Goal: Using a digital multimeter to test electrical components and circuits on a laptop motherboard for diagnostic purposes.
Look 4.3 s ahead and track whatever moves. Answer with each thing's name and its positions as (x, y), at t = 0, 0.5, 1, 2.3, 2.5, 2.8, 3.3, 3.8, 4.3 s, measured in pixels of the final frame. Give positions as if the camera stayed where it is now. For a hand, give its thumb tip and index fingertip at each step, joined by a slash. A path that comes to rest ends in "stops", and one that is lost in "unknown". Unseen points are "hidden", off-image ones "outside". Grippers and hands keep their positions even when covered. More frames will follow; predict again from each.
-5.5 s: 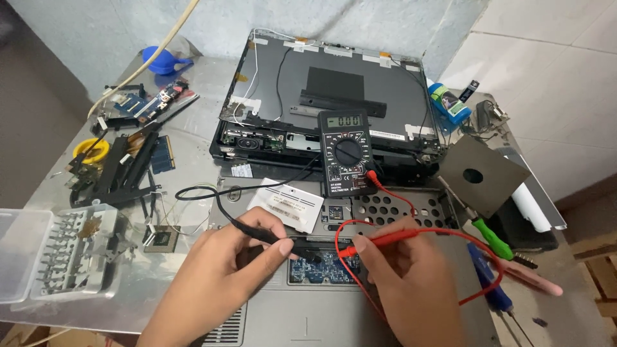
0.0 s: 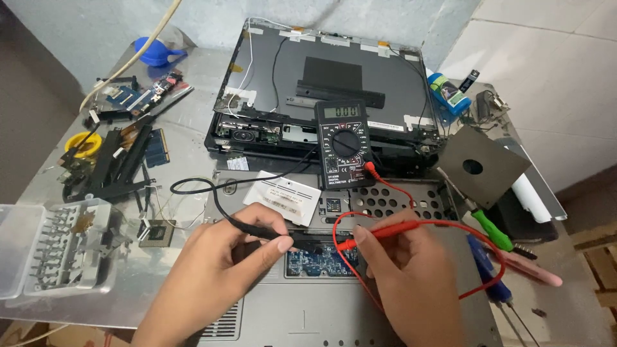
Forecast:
red multimeter probe: hidden hidden (378, 234) (377, 234) (378, 234) (376, 234) (376, 236) (373, 222) (396, 254)

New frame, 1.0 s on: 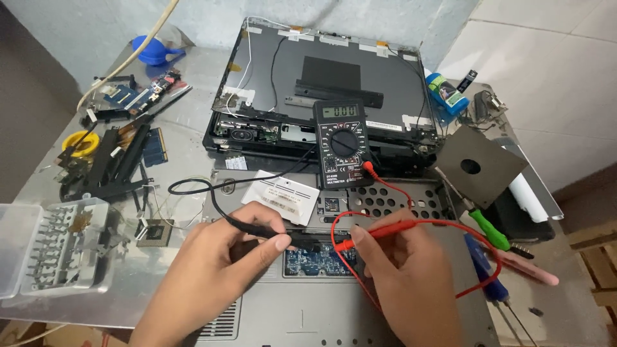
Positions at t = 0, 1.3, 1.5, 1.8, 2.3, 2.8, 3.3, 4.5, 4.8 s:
red multimeter probe: (376, 234) (375, 234) (376, 234) (374, 234) (374, 236) (372, 222) (394, 254) (389, 261) (387, 253)
right hand: (357, 226)/(361, 241) (354, 232)/(360, 243) (353, 234)/(359, 245) (354, 233)/(362, 246) (352, 237)/(362, 247) (353, 229)/(354, 233) (369, 254)/(375, 252) (363, 254)/(370, 258) (361, 250)/(369, 257)

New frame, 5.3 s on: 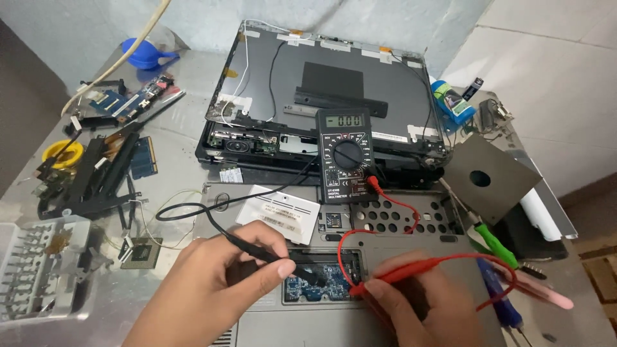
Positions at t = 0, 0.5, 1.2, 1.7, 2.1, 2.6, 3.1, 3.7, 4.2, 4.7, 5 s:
right hand: (371, 281)/(375, 277) (366, 281)/(373, 281) (367, 283)/(368, 282) (367, 286)/(368, 284) (366, 285)/(372, 282) (368, 288)/(367, 284) (367, 284)/(368, 280) (391, 268)/(374, 273) (390, 273)/(371, 261) (390, 277)/(396, 264) (388, 279)/(398, 269)

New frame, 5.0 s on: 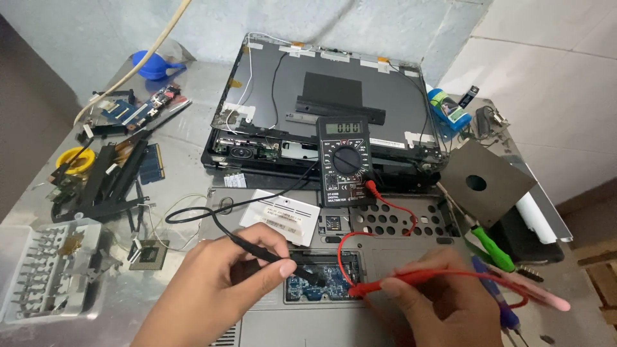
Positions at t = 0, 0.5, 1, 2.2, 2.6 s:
right hand: (386, 280)/(396, 270) (383, 283)/(398, 277) (384, 283)/(392, 268) (376, 286)/(379, 275) (378, 272)/(377, 261)

